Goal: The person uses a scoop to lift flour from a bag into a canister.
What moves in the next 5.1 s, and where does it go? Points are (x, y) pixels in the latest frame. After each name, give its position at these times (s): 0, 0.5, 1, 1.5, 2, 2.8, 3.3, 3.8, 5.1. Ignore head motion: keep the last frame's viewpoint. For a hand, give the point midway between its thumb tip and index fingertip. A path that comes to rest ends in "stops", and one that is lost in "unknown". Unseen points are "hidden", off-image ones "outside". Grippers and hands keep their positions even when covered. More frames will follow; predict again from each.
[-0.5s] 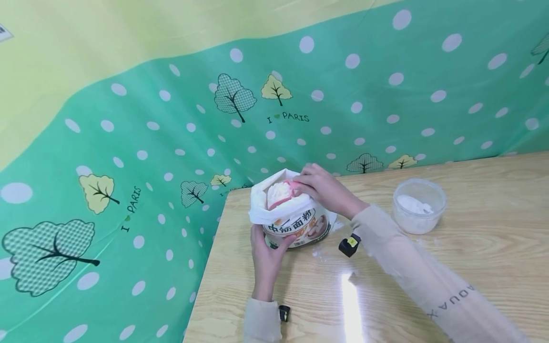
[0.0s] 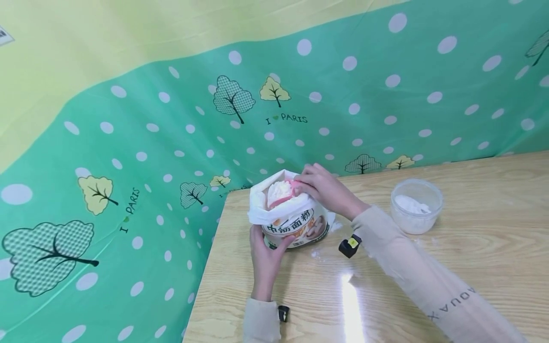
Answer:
pink plastic scoop: (287, 191) (290, 189) (293, 187) (301, 184) (304, 182) (306, 180) (312, 178) (322, 177) (351, 176)
right hand: (292, 187) (295, 184) (299, 183) (306, 179) (311, 177) (313, 176) (319, 175) (330, 174) (362, 174)

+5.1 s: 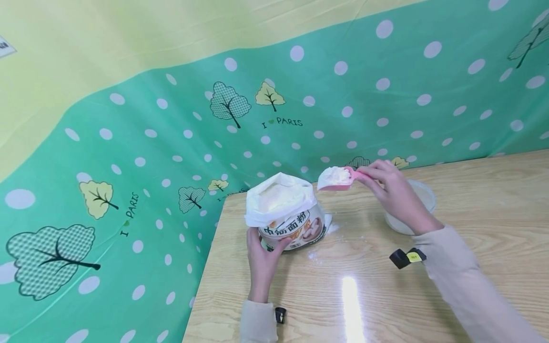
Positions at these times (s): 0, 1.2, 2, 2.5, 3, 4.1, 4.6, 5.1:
pink plastic scoop: (345, 177) (367, 180) (389, 181) (402, 186) (416, 189) (431, 195) stops
right hand: (355, 175) (379, 180) (403, 182) (417, 187) (434, 191) (451, 195) (454, 192) (447, 191)

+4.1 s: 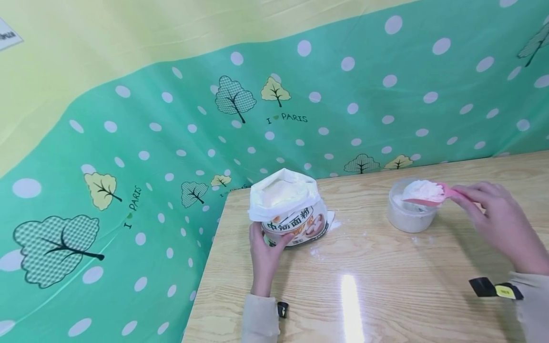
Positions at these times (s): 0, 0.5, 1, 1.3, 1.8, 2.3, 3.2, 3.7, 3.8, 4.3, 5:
pink plastic scoop: (435, 193) (440, 193) (438, 193) (437, 192) (435, 192) (435, 189) (434, 185) (434, 183) (432, 182) (421, 178) (396, 173)
right hand: (456, 194) (458, 191) (452, 190) (448, 189) (443, 189) (444, 188) (447, 185) (447, 181) (445, 180) (433, 176) (407, 170)

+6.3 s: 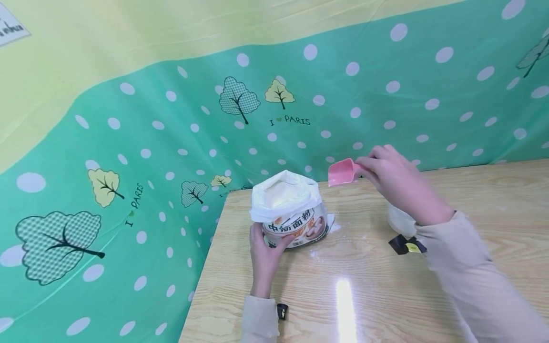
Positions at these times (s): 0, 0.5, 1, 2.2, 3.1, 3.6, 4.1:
pink plastic scoop: (347, 171) (330, 170) (318, 171) (300, 181) (293, 182) (290, 181) (287, 183)
right hand: (354, 171) (336, 167) (322, 170) (309, 178) (301, 181) (296, 182) (293, 185)

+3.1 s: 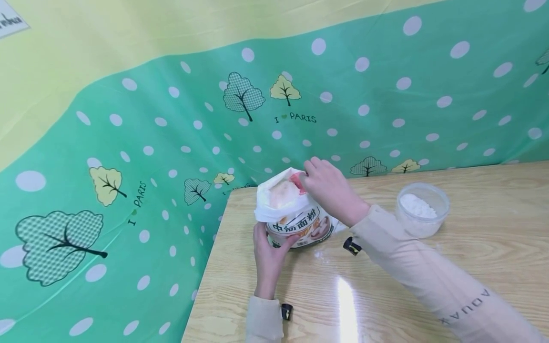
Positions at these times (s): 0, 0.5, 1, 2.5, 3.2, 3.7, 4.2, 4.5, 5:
pink plastic scoop: (298, 181) (295, 181) (292, 183) (287, 193) (288, 193) (290, 191) (294, 188) (297, 187) (300, 186)
right hand: (307, 181) (301, 181) (298, 185) (288, 190) (290, 188) (294, 186) (300, 185) (304, 183) (306, 183)

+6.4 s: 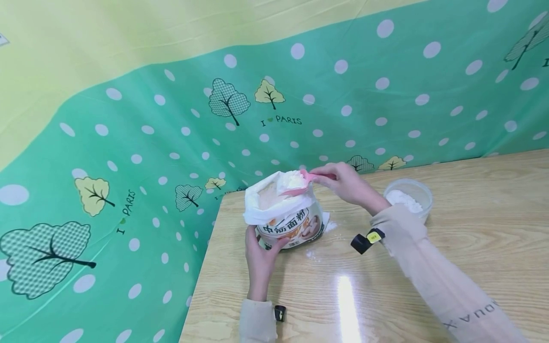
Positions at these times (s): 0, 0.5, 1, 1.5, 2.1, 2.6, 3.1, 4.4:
pink plastic scoop: (301, 181) (307, 178) (318, 174) (330, 171) (347, 173) (362, 176) (373, 176) (402, 183)
right hand: (309, 177) (314, 175) (326, 173) (341, 170) (358, 171) (374, 176) (387, 178) (417, 184)

